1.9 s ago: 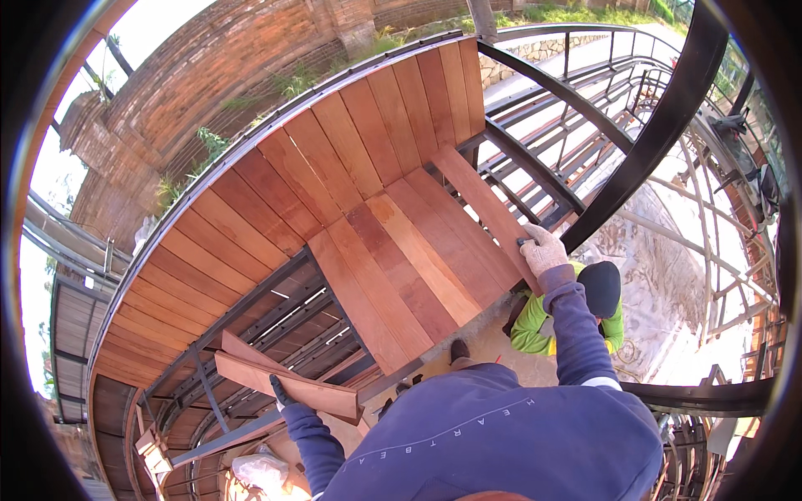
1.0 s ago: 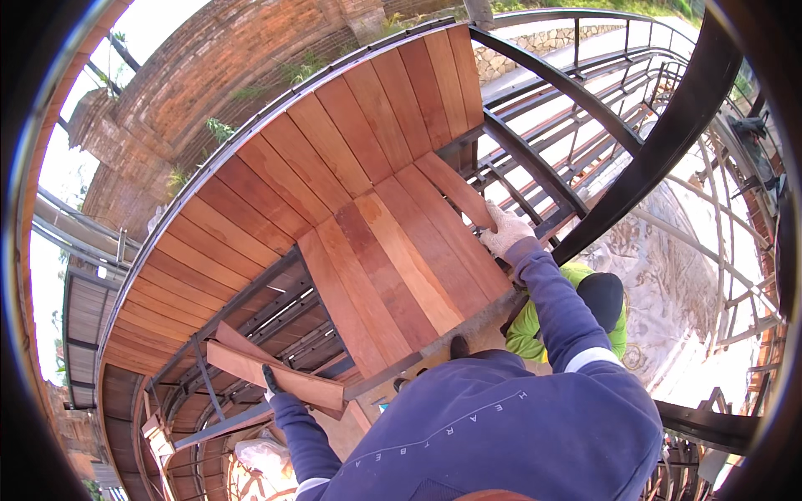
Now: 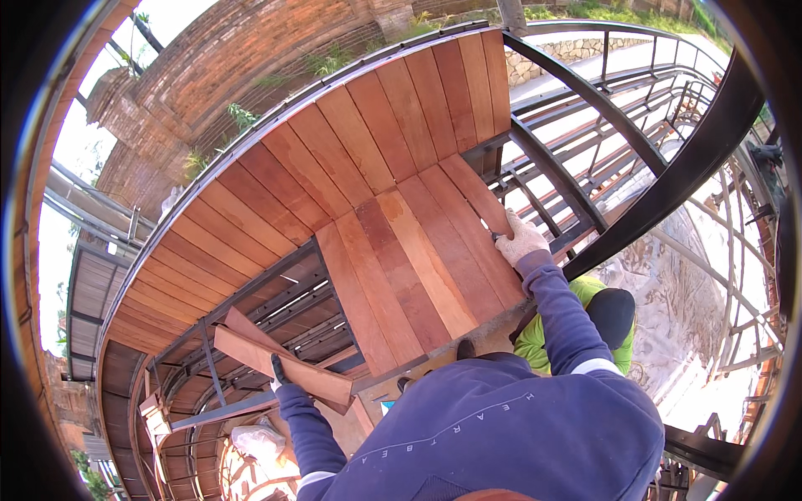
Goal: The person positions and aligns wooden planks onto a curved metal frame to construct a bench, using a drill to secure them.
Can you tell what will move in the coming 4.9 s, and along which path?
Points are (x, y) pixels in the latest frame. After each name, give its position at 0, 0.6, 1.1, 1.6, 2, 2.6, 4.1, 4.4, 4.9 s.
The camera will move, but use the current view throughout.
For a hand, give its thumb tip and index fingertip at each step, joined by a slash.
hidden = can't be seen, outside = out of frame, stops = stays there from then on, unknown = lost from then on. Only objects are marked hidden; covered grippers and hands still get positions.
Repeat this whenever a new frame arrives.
reddish-brown wooden plank: (276, 349) (276, 347) (324, 247) (452, 206) (520, 190) (513, 197) (516, 208) (513, 209) (509, 203)
reddish-brown wooden plank: (282, 366) (280, 367) (308, 279) (329, 276) (370, 293) (373, 290) (372, 295) (372, 295) (371, 288)
light orange wooden plank: (282, 366) (280, 369) (309, 280) (326, 277) (366, 294) (368, 292) (364, 298) (364, 299) (365, 291)
left hand: (274, 358)/(280, 360) (275, 360)/(280, 357) (312, 285)/(318, 269) (308, 267)/(328, 252) (348, 270)/(364, 269) (355, 271)/(365, 270) (351, 269)/(365, 270) (351, 269)/(365, 270) (344, 266)/(360, 262)
right hand: (501, 239)/(513, 210) (505, 232)/(519, 204) (382, 310)/(363, 292) (481, 272)/(454, 241) (537, 230)/(541, 194) (526, 223)/(528, 196) (536, 223)/(526, 201) (534, 220)/(527, 198) (513, 224)/(519, 195)

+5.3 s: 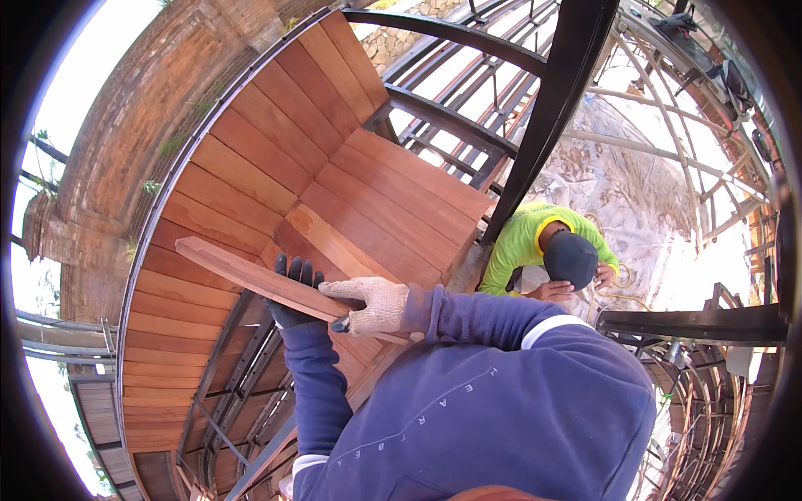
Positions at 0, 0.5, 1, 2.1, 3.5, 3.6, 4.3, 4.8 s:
reddish-brown wooden plank: (288, 292) (372, 207) (427, 146) (431, 146) (418, 157) stops
light orange wooden plank: (286, 298) (316, 308) (335, 303) (326, 303) (305, 336) (309, 325) (319, 315) (316, 316)
left hand: (255, 286)/(277, 259) (280, 298)/(299, 289) (300, 300)/(311, 294) (295, 300)/(302, 297) (278, 327)/(286, 335) (283, 316)/(290, 325) (293, 303)/(299, 310) (318, 321)/(323, 325)
right hand: (341, 327)/(326, 287) (427, 254)/(423, 200) (456, 175)/(457, 141) (441, 166)/(455, 149) (426, 263)/(412, 232) (425, 283)/(409, 256) (426, 359)/(420, 337) (394, 379)/(388, 372)

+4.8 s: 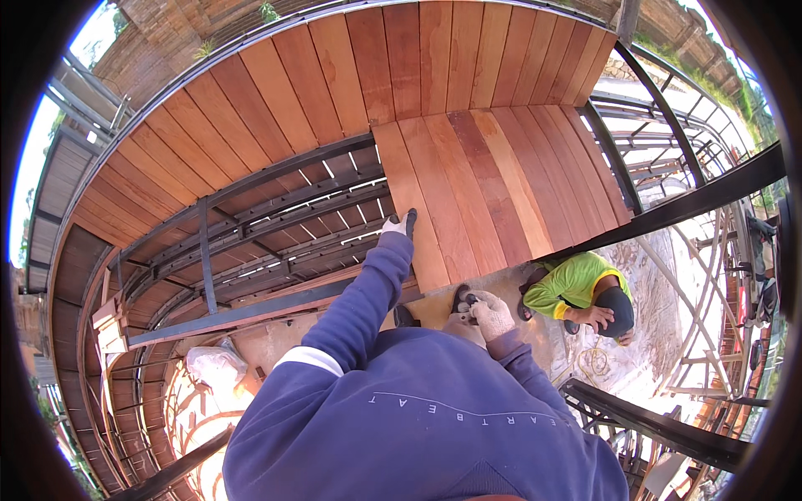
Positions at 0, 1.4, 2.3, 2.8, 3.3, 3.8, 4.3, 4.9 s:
left hand: (413, 211)/(408, 219) (410, 211)/(404, 216) (407, 210)/(397, 210) (439, 221)/(436, 191) (441, 222)/(432, 189) unknown
right hand: (475, 305)/(467, 297) (463, 281)/(458, 286) (463, 280)/(460, 286) (458, 280)/(453, 289) (457, 286)/(453, 291) (456, 290)/(453, 292) (455, 287)/(451, 290) (449, 293)/(451, 288)

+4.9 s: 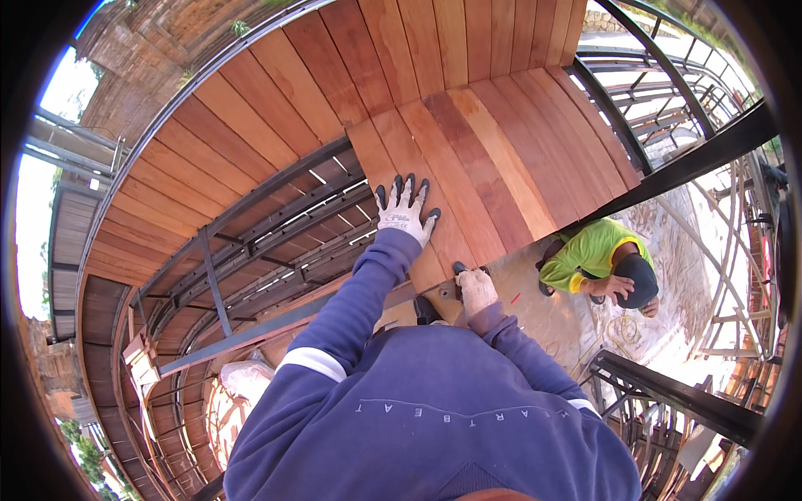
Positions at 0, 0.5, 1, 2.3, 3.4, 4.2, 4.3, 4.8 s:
right hand: (454, 284)/(456, 278) (460, 273)/(455, 280) (459, 273)/(455, 281) (491, 262)/(487, 270) stops

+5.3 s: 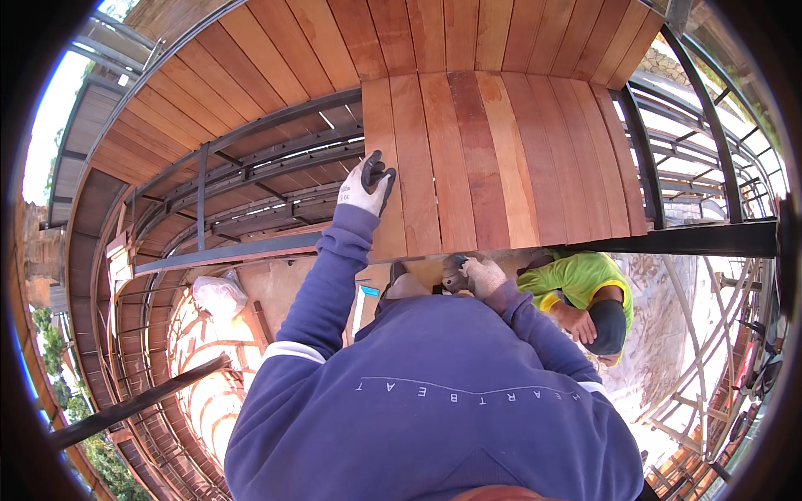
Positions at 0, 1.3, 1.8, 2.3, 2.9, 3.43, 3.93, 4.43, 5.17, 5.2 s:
left hand: (390, 179)/(380, 159) (394, 247)/(399, 245) (395, 244)/(406, 247) (385, 248)/(400, 258) (445, 189)/(442, 156) (449, 186)/(446, 151) (457, 184)/(454, 147) (469, 188)/(473, 153) unknown
right hand: (462, 264)/(457, 270) (434, 263)/(419, 264) (436, 261)/(423, 264) (437, 267)/(428, 267) (458, 262)/(455, 263) (451, 265)/(451, 264) (462, 266)/(458, 266) (481, 254)/(475, 254) stops

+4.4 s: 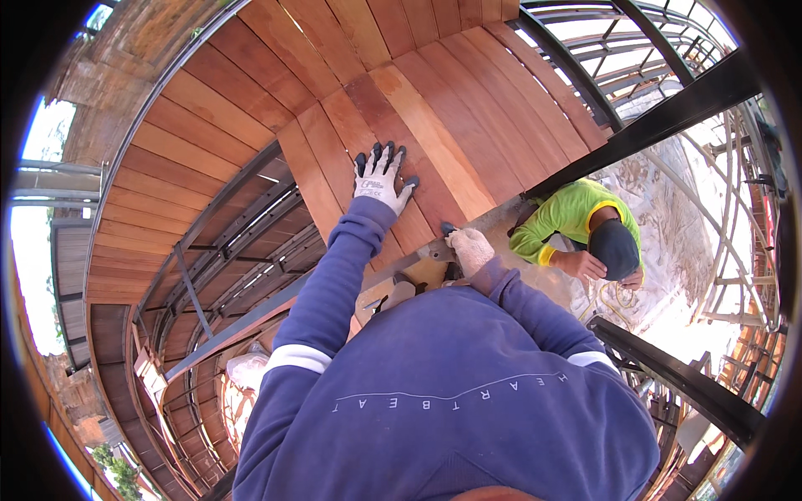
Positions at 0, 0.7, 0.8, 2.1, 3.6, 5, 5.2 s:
right hand: (450, 237)/(446, 240) (451, 230)/(447, 239) (450, 233)/(447, 240) (455, 142)/(452, 122) (251, 341)/(236, 340) (202, 365)/(192, 346) (201, 366)/(195, 349)

